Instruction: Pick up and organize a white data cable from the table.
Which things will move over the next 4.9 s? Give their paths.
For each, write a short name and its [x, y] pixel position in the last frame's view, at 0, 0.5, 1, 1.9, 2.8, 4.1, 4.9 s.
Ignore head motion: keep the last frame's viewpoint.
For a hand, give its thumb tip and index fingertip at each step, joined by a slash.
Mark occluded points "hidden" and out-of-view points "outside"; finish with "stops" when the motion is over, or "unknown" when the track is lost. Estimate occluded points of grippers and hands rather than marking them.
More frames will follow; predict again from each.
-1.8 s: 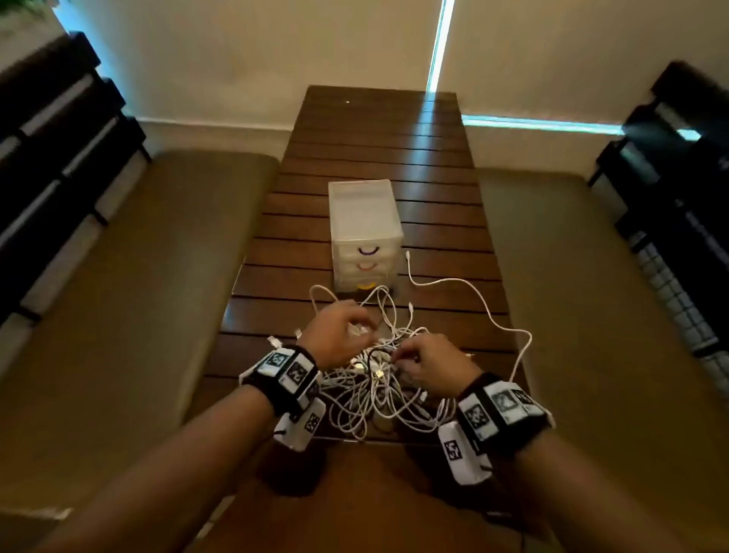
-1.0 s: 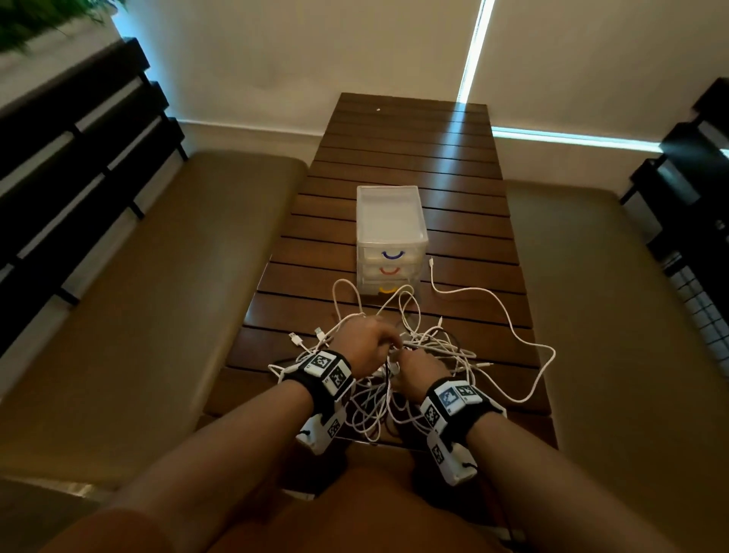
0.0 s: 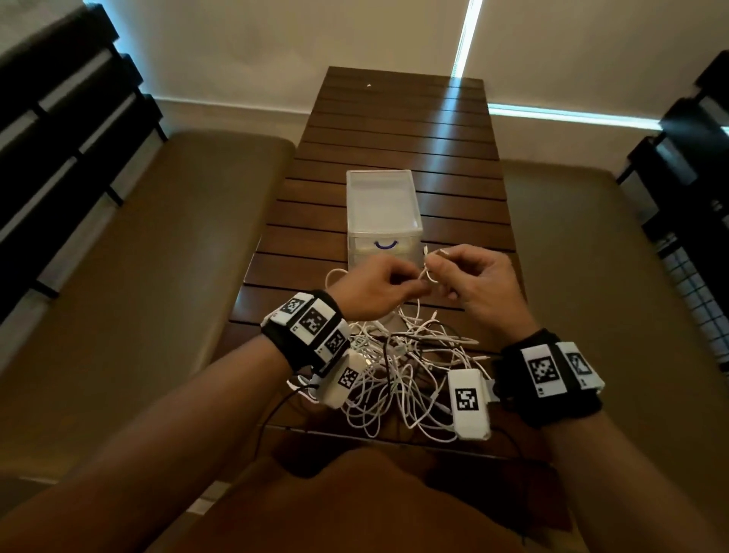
white USB data cable: [427, 271] [387, 236] [414, 279] [304, 214] [497, 245] [458, 216] [401, 190]
tangled pile of white cables: [399, 367] [392, 356] [403, 353] [387, 335] [378, 326] [389, 325] [382, 320]
left hand: [426, 284]/[429, 292] [375, 168]/[386, 185] [409, 296]/[418, 303] [380, 253]/[393, 242] [379, 251]/[386, 248] [409, 272]/[407, 263] [390, 246]/[394, 248]
right hand: [429, 261]/[427, 257] [399, 334]/[395, 344] [415, 248]/[401, 237] [387, 280]/[380, 276] [395, 288]/[392, 301] [396, 240]/[387, 230] [391, 275]/[391, 282]

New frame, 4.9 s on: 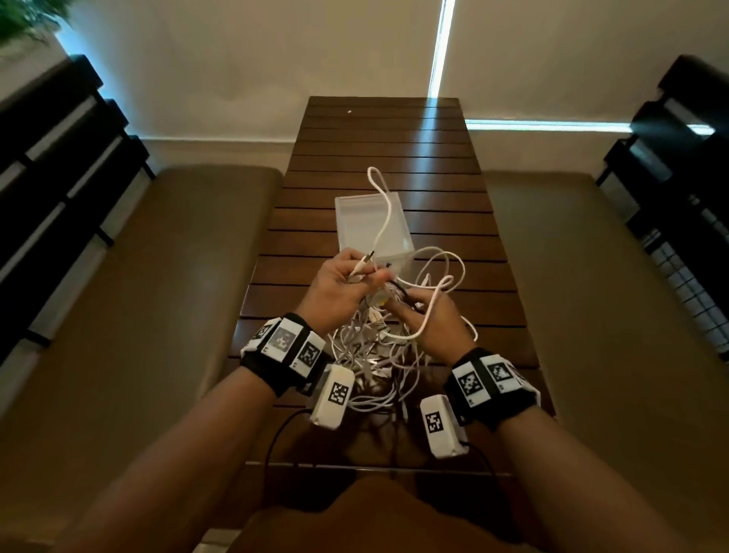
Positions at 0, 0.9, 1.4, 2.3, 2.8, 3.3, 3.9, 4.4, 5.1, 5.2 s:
white USB data cable: [390, 217] [410, 260] [439, 277] [420, 271] [424, 280] [443, 253] [579, 385] [604, 422] [581, 441] [561, 433]
tangled pile of white cables: [382, 348] [378, 363] [377, 363] [387, 362] [389, 360] [386, 363] [389, 357] stops
left hand: [383, 272]/[387, 274] [393, 293]/[397, 299] [395, 309]/[398, 314] [409, 302]/[410, 311] [404, 293]/[417, 303] [379, 287]/[385, 309] [616, 221]/[650, 291] [672, 277]/[703, 351] [620, 332]/[635, 375] [579, 300]/[594, 338]
right hand: [387, 300]/[387, 307] [413, 255]/[408, 260] [469, 251]/[489, 186] [416, 281]/[412, 290] [441, 292]/[424, 266] [481, 233]/[472, 247] [563, 435]/[583, 371] [622, 508]/[614, 518] [558, 475]/[539, 483] [560, 493]/[551, 515]

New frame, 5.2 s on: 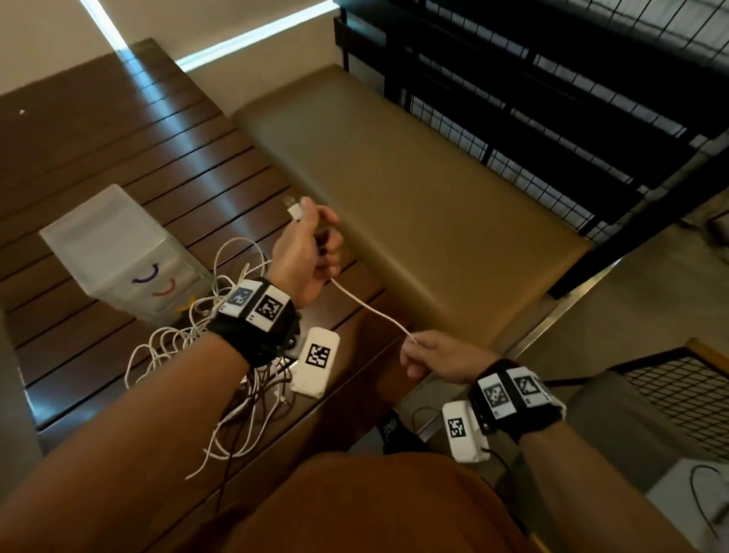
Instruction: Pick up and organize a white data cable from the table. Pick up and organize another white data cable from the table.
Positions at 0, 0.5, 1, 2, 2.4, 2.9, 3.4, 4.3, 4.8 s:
white USB data cable: [367, 307] [357, 361] [427, 347] [237, 322] [238, 375] [236, 404] [240, 399] [278, 410] [263, 410]
white USB data cable: hidden hidden hidden hidden hidden hidden [218, 376] [129, 251] [186, 258]
tangled pile of white cables: [216, 348] [216, 348] [216, 348] [216, 348] [216, 348] [216, 348] [216, 348] [205, 361] [154, 379]
left hand: [306, 196]/[334, 221] [391, 284]/[395, 275] [409, 320]/[398, 331] [176, 288]/[195, 288] [73, 358]/[87, 358] [82, 386]/[96, 382] [114, 368]/[129, 364] [193, 345]/[188, 347] [163, 345]/[156, 339]
right hand: [402, 345]/[402, 365] [411, 360]/[406, 373] [470, 380]/[460, 391] [251, 320]/[252, 342] [280, 376]/[290, 393] [233, 362]/[225, 369] [206, 388]/[220, 386] [78, 129]/[81, 174] [162, 224]/[128, 228]

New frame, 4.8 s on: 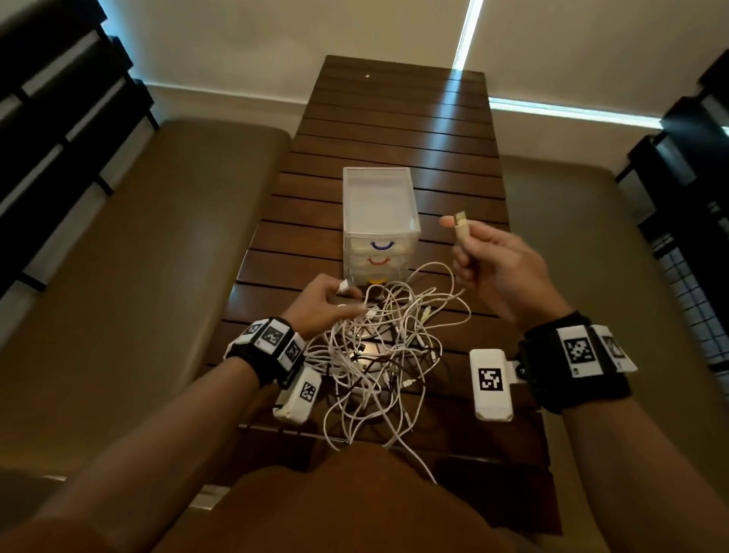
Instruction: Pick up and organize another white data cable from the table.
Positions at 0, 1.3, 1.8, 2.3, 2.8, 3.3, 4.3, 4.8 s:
white USB data cable: [387, 420] [406, 415] [407, 417] [405, 407] [396, 430] [392, 402] [364, 407] [365, 408]
white USB data cable: [454, 274] [380, 289] [378, 286] [366, 308] [390, 276] [368, 274] [310, 308] [355, 282]
tangled pile of white cables: [382, 342] [382, 342] [382, 342] [382, 342] [382, 342] [382, 337] [361, 344] [377, 343]
left hand: [364, 307]/[361, 298] [371, 251]/[392, 268] [381, 259]/[392, 280] [347, 217]/[363, 238] [374, 291]/[389, 275] [392, 272]/[389, 291] [337, 280]/[353, 282] [319, 268]/[336, 267]
right hand: [462, 238]/[440, 225] [384, 269]/[387, 279] [387, 260]/[380, 248] [375, 326]/[359, 324] [388, 271]/[381, 271] [380, 270]/[380, 229] [349, 312]/[348, 252] [406, 296]/[401, 299]

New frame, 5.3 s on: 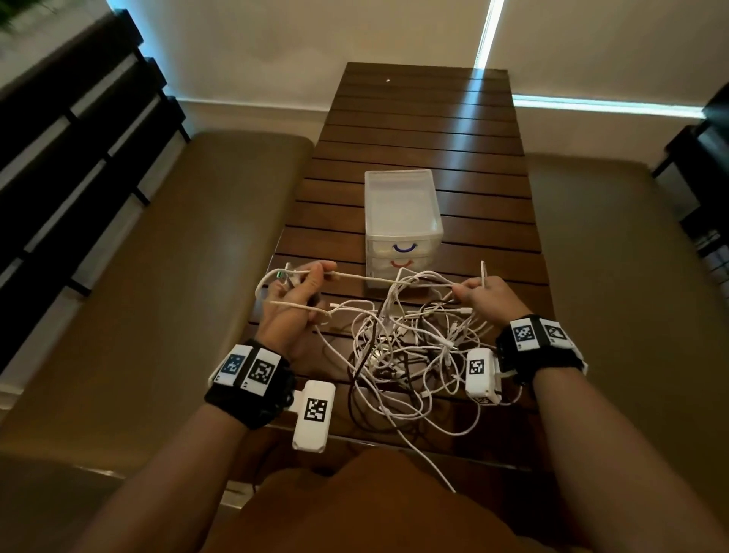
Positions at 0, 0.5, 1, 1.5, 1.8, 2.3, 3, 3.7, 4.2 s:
white USB data cable: [374, 393] [365, 374] [371, 389] [397, 426] [407, 432] [380, 407] [396, 419] [392, 396] [376, 420]
white USB data cable: [370, 279] [371, 270] [377, 257] [465, 281] [497, 274] [493, 267] [533, 265] [425, 263] [461, 223]
tangled pile of white cables: [408, 348] [418, 341] [412, 343] [414, 352] [423, 343] [420, 349] [421, 352] [420, 342] [427, 339]
left hand: [318, 266]/[332, 267] [310, 252]/[324, 253] [355, 246]/[368, 244] [420, 290]/[422, 270] [421, 288]/[424, 278] [378, 298]/[377, 280] [414, 300]/[418, 295] [401, 278]/[401, 285] [417, 323]/[418, 326]
right hand: [454, 286]/[449, 300] [458, 287]/[463, 299] [448, 301]/[461, 299] [413, 270]/[402, 274] [450, 231]/[442, 232] [455, 238]/[448, 228] [426, 284]/[413, 257] [441, 236]/[427, 227] [485, 173]/[470, 185]

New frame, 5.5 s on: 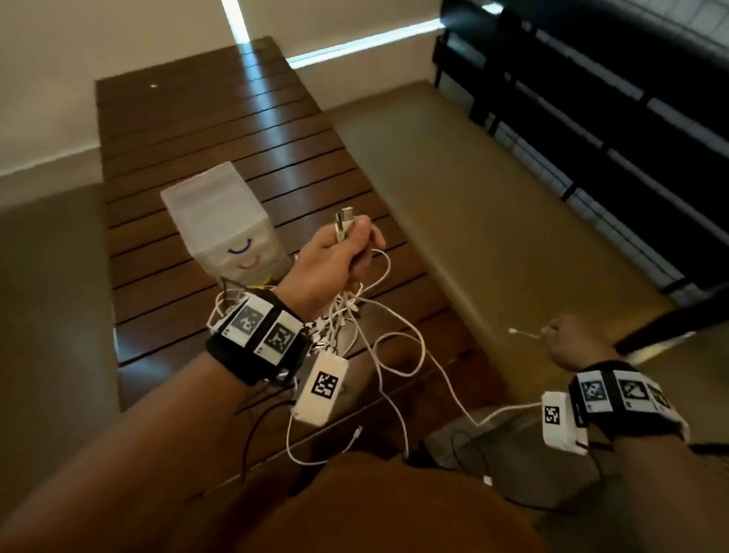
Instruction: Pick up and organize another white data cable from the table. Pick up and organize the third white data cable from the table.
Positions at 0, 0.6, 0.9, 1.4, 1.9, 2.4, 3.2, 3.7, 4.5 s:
white USB data cable: [382, 388] [508, 369] [494, 375] [483, 377] [442, 385] [350, 334] [310, 384] [325, 391] [332, 389]
white USB data cable: [439, 367] [536, 361] [520, 373] [501, 384] [461, 393] [353, 333] [314, 385] [335, 389] [338, 373]
white USB data cable: hidden hidden hidden hidden hidden hidden hidden [296, 282] [271, 302]
left hand: [365, 215]/[381, 248] [519, 248]/[526, 281] [527, 250]/[527, 285] [504, 254]/[509, 288] [461, 275]/[452, 303] [251, 241]/[274, 266] [189, 289]/[214, 303] [252, 306]/[249, 284] [247, 269]/[273, 280]
right hand: [544, 332]/[545, 347] [510, 396]/[504, 406] [513, 434]/[515, 429] [510, 438]/[512, 435] [478, 372]/[462, 365] [377, 333]/[397, 361] [328, 310]/[323, 314] [295, 278]/[287, 287] [264, 298]/[265, 314]

